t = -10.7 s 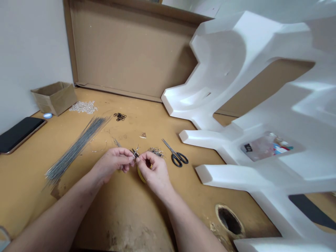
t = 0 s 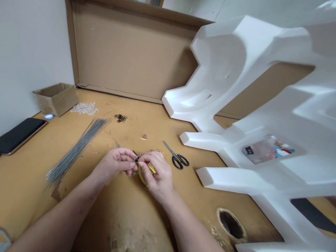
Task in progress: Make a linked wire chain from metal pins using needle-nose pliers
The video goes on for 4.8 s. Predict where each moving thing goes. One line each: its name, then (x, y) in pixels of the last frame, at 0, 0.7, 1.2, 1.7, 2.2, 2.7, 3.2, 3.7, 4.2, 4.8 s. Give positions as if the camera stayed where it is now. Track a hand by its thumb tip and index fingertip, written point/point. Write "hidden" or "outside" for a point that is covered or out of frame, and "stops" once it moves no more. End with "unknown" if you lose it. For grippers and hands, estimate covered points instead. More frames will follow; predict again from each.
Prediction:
left hand: (138, 165)/(136, 159) (138, 164)/(136, 161) (137, 164)/(136, 159) (137, 168)/(137, 161) (138, 163)/(136, 162) (139, 162)/(137, 162) (136, 155)/(133, 156) stops
right hand: (140, 160)/(140, 166) (140, 161)/(138, 167) (142, 160)/(142, 168) (143, 162)/(144, 170) (143, 159)/(144, 166) (144, 159)/(144, 165) (147, 155)/(146, 154) (143, 157)/(140, 154) stops

